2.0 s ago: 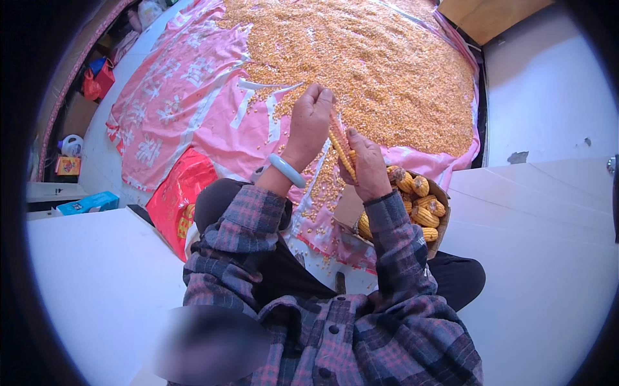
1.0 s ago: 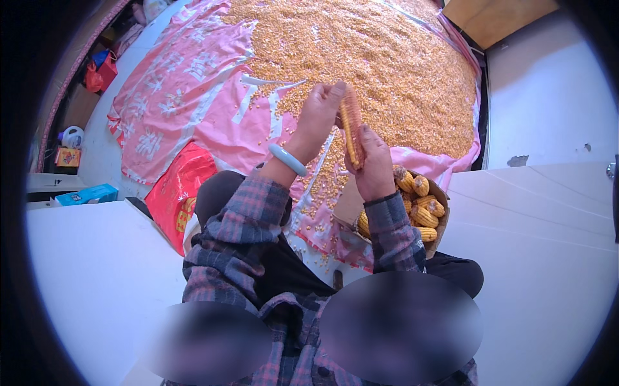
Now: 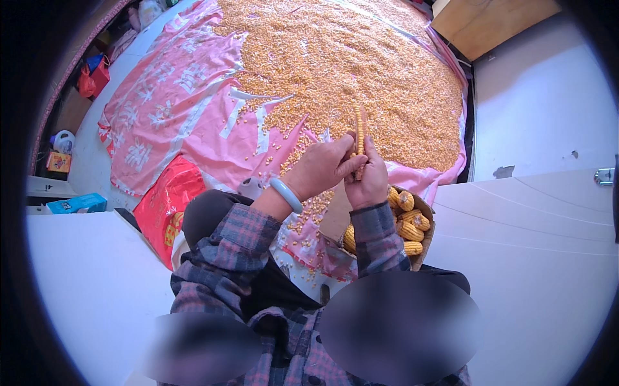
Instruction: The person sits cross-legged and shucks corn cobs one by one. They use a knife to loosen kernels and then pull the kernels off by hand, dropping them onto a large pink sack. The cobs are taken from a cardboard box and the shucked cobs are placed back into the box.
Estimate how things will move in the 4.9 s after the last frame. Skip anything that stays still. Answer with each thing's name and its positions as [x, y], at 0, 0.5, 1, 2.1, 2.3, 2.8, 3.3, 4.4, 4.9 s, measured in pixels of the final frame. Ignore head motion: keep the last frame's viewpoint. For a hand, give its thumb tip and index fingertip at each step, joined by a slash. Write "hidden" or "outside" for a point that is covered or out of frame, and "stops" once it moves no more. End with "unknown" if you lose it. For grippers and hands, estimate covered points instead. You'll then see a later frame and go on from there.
partly shelled reddish corn cob: [360, 143] [358, 145] [345, 150] [359, 167] [361, 169] [359, 180] [325, 165] hidden hidden
full yellow corn cob: [349, 238] [349, 238] [349, 238] [349, 238] [349, 238] [349, 238] [349, 238] [349, 238] [362, 246]
teal-handled screwdriver: hidden hidden [388, 237] [388, 237] [388, 237] [388, 237] [388, 237] [394, 232] [435, 258]
left hand: [363, 158]/[347, 155] [362, 152]/[346, 151] [356, 139]/[346, 142] [351, 131]/[354, 144] [356, 140]/[357, 147] [366, 155]/[370, 150] [295, 146]/[309, 135] [331, 216]/[335, 199] [351, 245]/[362, 235]
right hand: [370, 138]/[352, 133] [367, 145]/[353, 157] [360, 152]/[348, 159] [370, 168]/[356, 169] [372, 167]/[357, 165] [371, 172]/[368, 159] [352, 198]/[352, 173] [394, 232]/[391, 235] [436, 268]/[433, 259]

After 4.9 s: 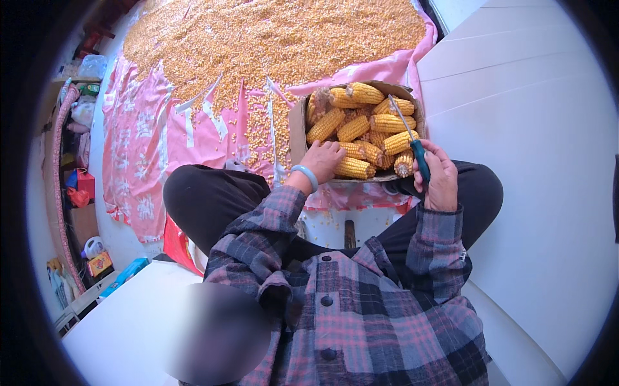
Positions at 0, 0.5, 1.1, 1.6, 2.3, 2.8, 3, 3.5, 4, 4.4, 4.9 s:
full yellow corn cob: [346, 166] [340, 151] [343, 151] [340, 151] [342, 152] stops
teal-handled screwdriver: [413, 141] [402, 164] [377, 185] [368, 180] [370, 177] [367, 189] [368, 189] [364, 186] [380, 165] [366, 183] [358, 177]
left hand: [335, 171]/[340, 155] [335, 141]/[351, 150] [332, 139]/[350, 143] [327, 138]/[346, 142] [330, 140]/[348, 144] [329, 139]/[348, 140] [332, 137]/[351, 139] stops
right hand: [429, 152]/[421, 143] [408, 177]/[411, 164] [392, 202]/[391, 185] [386, 204]/[379, 183] [385, 193]/[381, 177] [375, 208]/[370, 192] [376, 206]/[378, 191] [374, 209]/[368, 191] [388, 180]/[390, 170] [376, 200]/[374, 186] [365, 198]/[366, 182]

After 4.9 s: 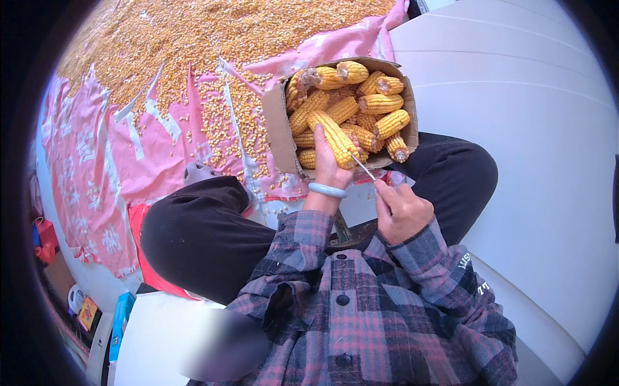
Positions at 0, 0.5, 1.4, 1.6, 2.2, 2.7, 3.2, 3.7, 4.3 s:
teal-handled screwdriver: [376, 181] [377, 176] [355, 162] [350, 157] [348, 154] [363, 139] [382, 195] [379, 193] [373, 190]
right hand: [380, 200]/[380, 183] [381, 188]/[380, 174] [357, 177]/[358, 167] [351, 170]/[352, 162] [350, 167]/[349, 154] [365, 145]/[365, 140] [388, 207]/[387, 196] [383, 207]/[383, 194] [377, 206]/[378, 192]

